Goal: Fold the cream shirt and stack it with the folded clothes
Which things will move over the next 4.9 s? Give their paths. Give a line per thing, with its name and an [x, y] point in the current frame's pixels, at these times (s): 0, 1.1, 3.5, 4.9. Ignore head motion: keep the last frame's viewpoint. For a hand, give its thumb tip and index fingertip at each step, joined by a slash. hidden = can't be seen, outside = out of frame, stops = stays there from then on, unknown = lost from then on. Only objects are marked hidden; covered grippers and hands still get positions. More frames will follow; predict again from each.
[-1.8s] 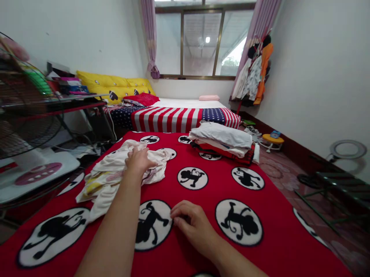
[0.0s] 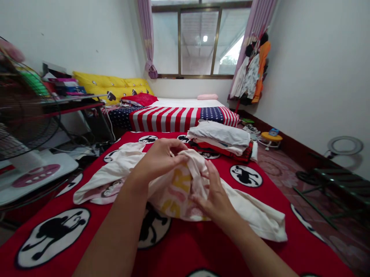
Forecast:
cream shirt with yellow and pink lettering: [188, 189] [208, 225] [207, 212] [205, 210]
left hand: [187, 159]/[188, 157] [198, 173]/[200, 169] [149, 128]/[138, 115] [203, 174]/[202, 164]
right hand: [193, 195]/[205, 161] [233, 197]/[220, 183] [225, 176]/[222, 167] [202, 191]/[204, 175]

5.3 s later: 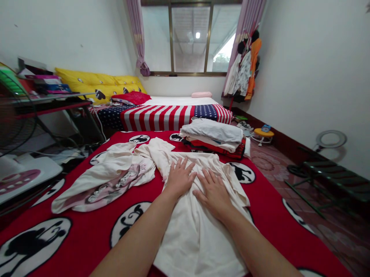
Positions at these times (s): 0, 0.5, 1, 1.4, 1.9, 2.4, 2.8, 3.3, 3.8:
cream shirt with yellow and pink lettering: [198, 209] [196, 210] [192, 211] [198, 213] outside [194, 235] [167, 269] [174, 257] [195, 219]
left hand: [196, 173]/[195, 163] [195, 176]/[194, 165] [173, 214]/[175, 193] [174, 208]/[174, 208] unknown

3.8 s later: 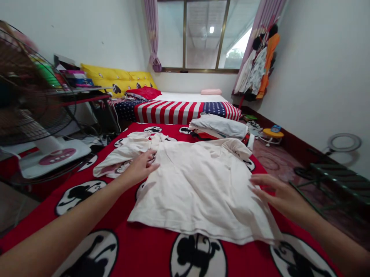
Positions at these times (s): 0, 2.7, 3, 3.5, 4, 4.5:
cream shirt with yellow and pink lettering: [199, 189] [198, 199] [208, 208] [209, 207] [202, 205] [183, 200]
right hand: [253, 190]/[249, 181] [243, 152]/[242, 143] [254, 166]/[253, 164] [236, 171]/[240, 167] [216, 158]/[213, 158] [174, 153]/[177, 142]

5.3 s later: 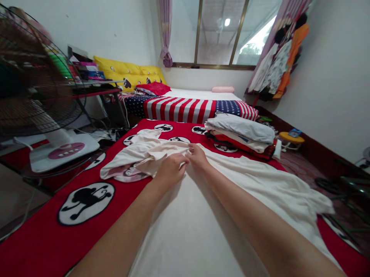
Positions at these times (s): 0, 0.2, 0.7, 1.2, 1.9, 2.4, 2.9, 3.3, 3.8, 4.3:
cream shirt with yellow and pink lettering: [197, 212] [203, 210] [219, 214] [214, 217] [218, 222] [215, 222] [220, 220] [219, 217] [208, 219] [208, 219]
left hand: [183, 162]/[189, 162] [182, 168]/[184, 158] [185, 170]/[183, 156] stops
right hand: [188, 155]/[187, 145] [195, 159]/[193, 153] [250, 161]/[254, 161] unknown

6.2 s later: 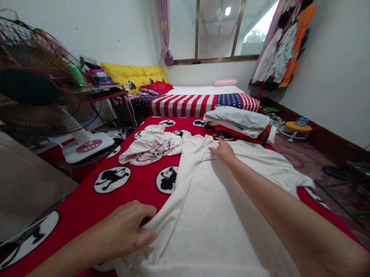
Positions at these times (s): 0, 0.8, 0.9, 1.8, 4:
cream shirt with yellow and pink lettering: [211, 200] [228, 198] [232, 188] [221, 186] [233, 200]
left hand: [152, 232]/[142, 233] outside/[260, 272] [244, 216]/[248, 212] [217, 168]/[209, 154] [215, 166]/[208, 153]
right hand: [211, 149]/[216, 148] [227, 149]/[229, 145] [227, 151]/[229, 145] [215, 141]/[211, 138] [282, 141]/[280, 144]

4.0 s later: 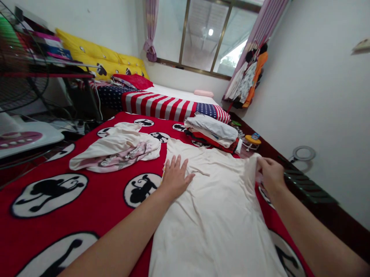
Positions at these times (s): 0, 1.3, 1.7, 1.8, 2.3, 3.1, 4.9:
cream shirt with yellow and pink lettering: [208, 208] [206, 224] [202, 205] [196, 203] [194, 195] [194, 202] [204, 227]
left hand: [193, 173]/[186, 160] [205, 152]/[204, 151] [189, 144]/[186, 145] [188, 148]/[184, 147] [187, 160]/[190, 154] [194, 166]/[189, 154] outside/[169, 268]

